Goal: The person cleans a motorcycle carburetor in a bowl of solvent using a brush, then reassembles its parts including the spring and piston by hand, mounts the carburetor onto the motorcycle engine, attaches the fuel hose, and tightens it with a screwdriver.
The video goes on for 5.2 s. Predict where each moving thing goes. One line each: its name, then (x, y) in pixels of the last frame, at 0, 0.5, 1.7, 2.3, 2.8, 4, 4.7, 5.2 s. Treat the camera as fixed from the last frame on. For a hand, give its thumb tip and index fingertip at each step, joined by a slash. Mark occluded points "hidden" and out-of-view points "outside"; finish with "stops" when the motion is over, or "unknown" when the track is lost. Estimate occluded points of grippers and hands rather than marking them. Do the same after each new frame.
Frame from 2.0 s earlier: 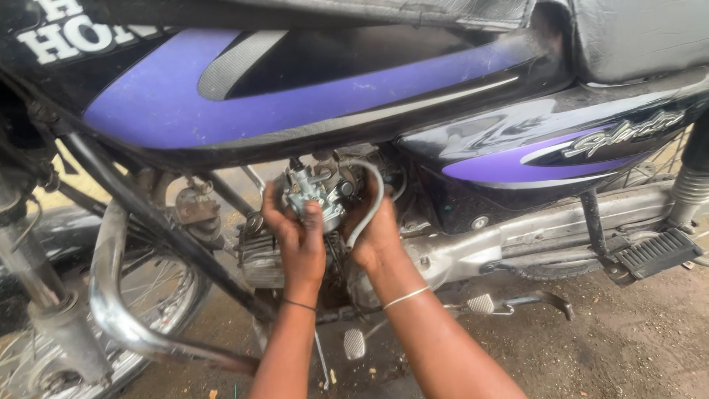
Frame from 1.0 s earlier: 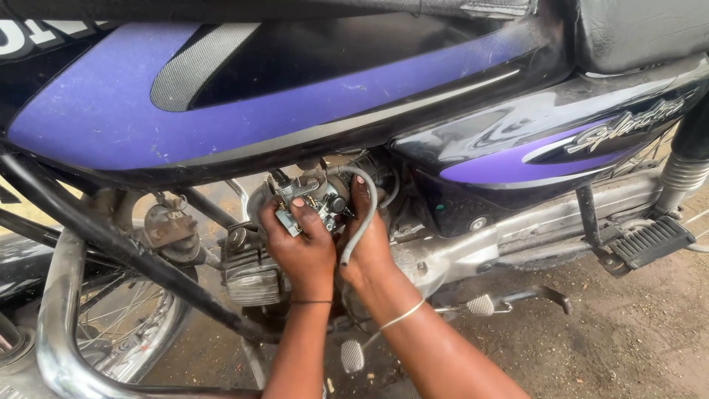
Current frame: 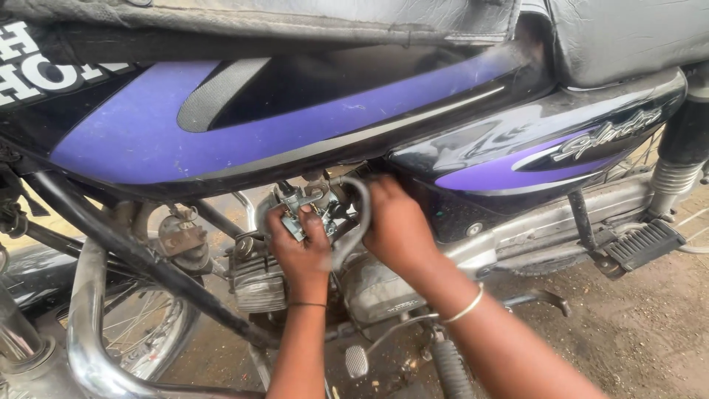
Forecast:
left hand: (308, 210)/(295, 207) (310, 213)/(297, 210) (302, 211)/(288, 207) (304, 212)/(298, 212) (302, 212)/(293, 208) (298, 212)/(291, 203) (297, 211)/(285, 205) (303, 200)/(274, 185)
right hand: (363, 209)/(364, 182) (351, 214)/(338, 179) (359, 209)/(342, 187) (358, 213)/(340, 182) (355, 216)/(337, 184) (360, 217)/(341, 183) (353, 217)/(340, 180) (341, 242)/(349, 212)

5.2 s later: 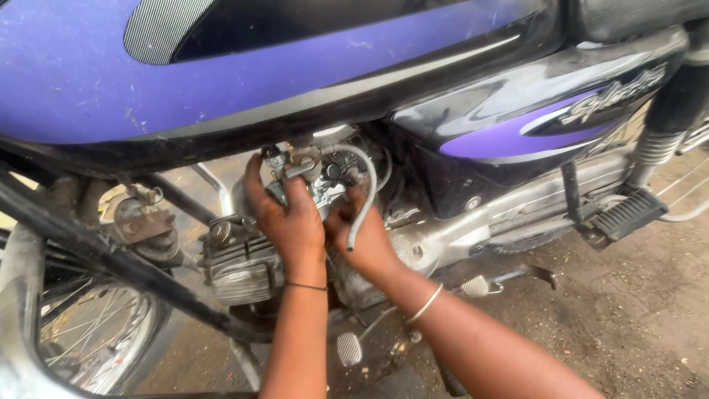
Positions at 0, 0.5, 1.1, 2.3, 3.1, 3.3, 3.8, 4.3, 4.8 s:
silver carburetor with attached hoses: (310, 177) (298, 182) (298, 177) (303, 177) (299, 184) (301, 182) (293, 178) (303, 182) (304, 179)
left hand: (287, 173)/(253, 157) (281, 172)/(265, 162) (282, 171)/(277, 176) (300, 183)/(293, 179) (297, 190)/(292, 185) (299, 190)/(293, 181) (291, 186)/(274, 171) (298, 184)/(286, 172) (300, 184)/(290, 174)
right hand: (331, 222)/(339, 189) (324, 218)/(333, 211) (329, 209)/(327, 198) (348, 201)/(333, 151) (348, 197)/(330, 152) (350, 200)/(331, 151) (348, 186)/(335, 150) (340, 194)/(318, 149) (349, 182)/(319, 157)

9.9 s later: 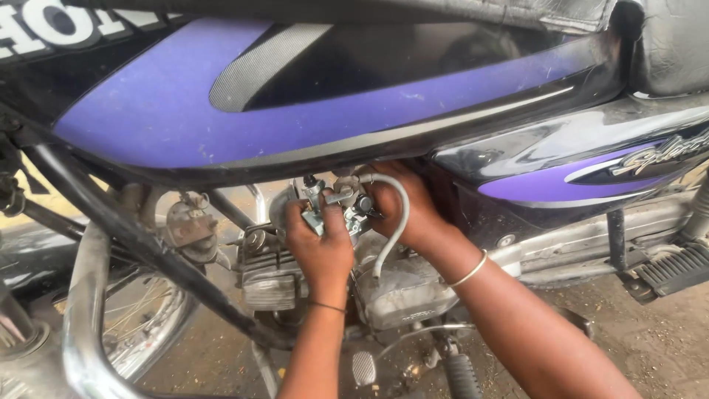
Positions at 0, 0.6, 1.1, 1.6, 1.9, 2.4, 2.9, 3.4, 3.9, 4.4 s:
left hand: (327, 197)/(317, 204) (332, 206)/(327, 208) (330, 202)/(310, 190) (331, 203)/(316, 190) (333, 194)/(310, 184) (331, 199)/(325, 197) (334, 208)/(326, 202) (335, 208)/(281, 201) (338, 213)/(328, 211) (331, 209)/(328, 214)

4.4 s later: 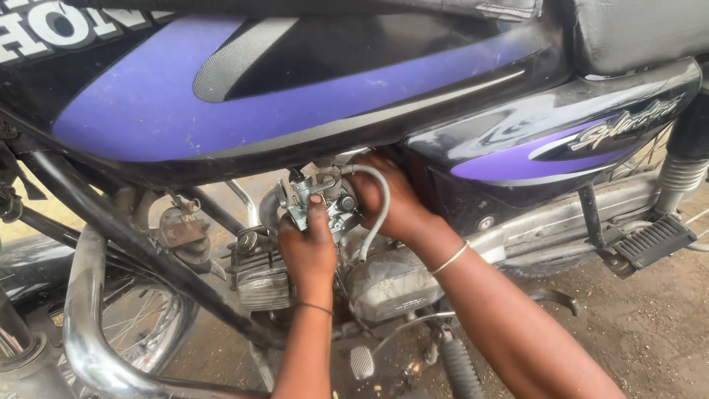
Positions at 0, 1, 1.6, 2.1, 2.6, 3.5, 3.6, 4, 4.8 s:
left hand: (320, 203)/(318, 211) (353, 223)/(333, 197) (350, 217)/(320, 193) (352, 213)/(335, 191) (337, 215)/(327, 194) (317, 200)/(326, 197) (315, 199)/(323, 195) (311, 201)/(320, 199) (314, 205)/(317, 198)
right hand: (358, 207)/(343, 174) (354, 202)/(341, 178) (346, 205)/(340, 176) (344, 198)/(337, 174) (353, 208)/(342, 176) (356, 204)/(338, 175) (355, 204)/(337, 174) stops

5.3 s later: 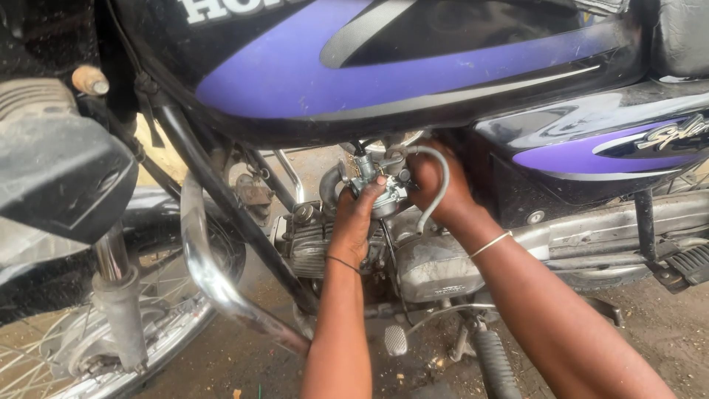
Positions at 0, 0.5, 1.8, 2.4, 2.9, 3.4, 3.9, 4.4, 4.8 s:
left hand: (381, 181)/(382, 181) (374, 179)/(382, 178) (401, 204)/(391, 183) (388, 202)/(382, 180) (384, 199)/(380, 178) (394, 198)/(372, 189) (396, 206)/(386, 186) (396, 203)/(385, 177) (389, 206)/(378, 182)
right hand: (416, 185)/(404, 160) (418, 181)/(404, 158) (404, 192)/(399, 168) (418, 205)/(424, 163) (395, 187)/(391, 160) (394, 182)/(398, 146) (395, 194)/(384, 167) (399, 194)/(388, 173) (396, 177)/(391, 157)

